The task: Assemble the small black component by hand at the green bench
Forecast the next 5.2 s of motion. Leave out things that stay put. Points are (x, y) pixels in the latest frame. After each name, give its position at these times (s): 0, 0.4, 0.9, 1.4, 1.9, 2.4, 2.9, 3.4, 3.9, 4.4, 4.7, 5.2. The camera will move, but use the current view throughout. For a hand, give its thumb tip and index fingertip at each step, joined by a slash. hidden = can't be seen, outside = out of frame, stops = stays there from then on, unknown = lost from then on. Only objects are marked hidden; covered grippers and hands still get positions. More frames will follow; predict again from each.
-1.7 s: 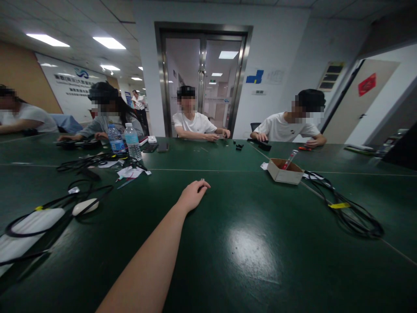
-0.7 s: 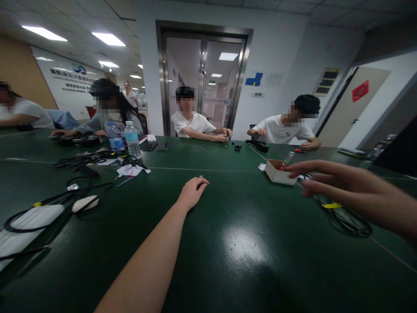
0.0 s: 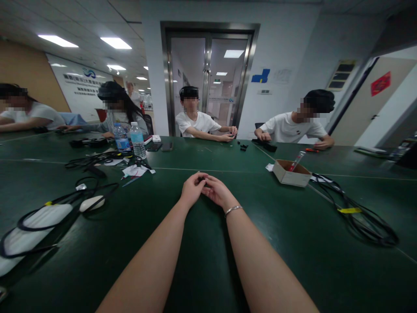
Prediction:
left hand: (204, 180)/(207, 176) (197, 175)/(195, 167) (198, 175)/(196, 172) (200, 177)/(199, 173) (200, 177)/(200, 175) (199, 176)/(199, 183) (199, 175)/(198, 184) (198, 173)/(197, 186) (205, 180)/(202, 177) (198, 175)/(202, 177) stops

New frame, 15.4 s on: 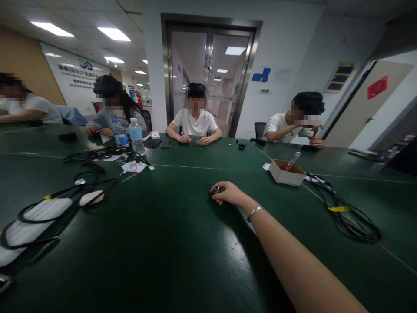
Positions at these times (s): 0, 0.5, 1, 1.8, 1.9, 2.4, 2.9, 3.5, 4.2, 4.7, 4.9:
small black component: (216, 190) (206, 181) stops
small silver metal piece: (216, 188) (206, 179) (204, 178) (201, 178) stops
right hand: (214, 198)/(211, 193) (203, 187)/(204, 183) (203, 185)/(204, 180) (207, 180)/(207, 176) (208, 180)/(208, 175) (209, 177)/(210, 174) (209, 178)/(209, 174) (208, 181)/(209, 175) stops

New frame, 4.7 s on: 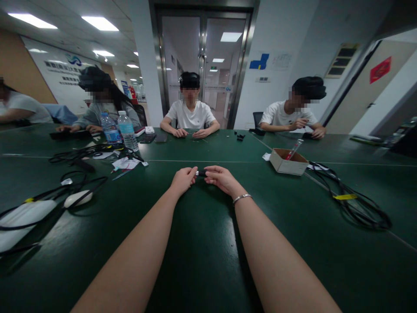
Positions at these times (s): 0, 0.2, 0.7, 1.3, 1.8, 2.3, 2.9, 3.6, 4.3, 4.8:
left hand: (197, 167)/(195, 178) (196, 167)/(194, 180) (197, 167)/(195, 177) (197, 170)/(197, 168) stops

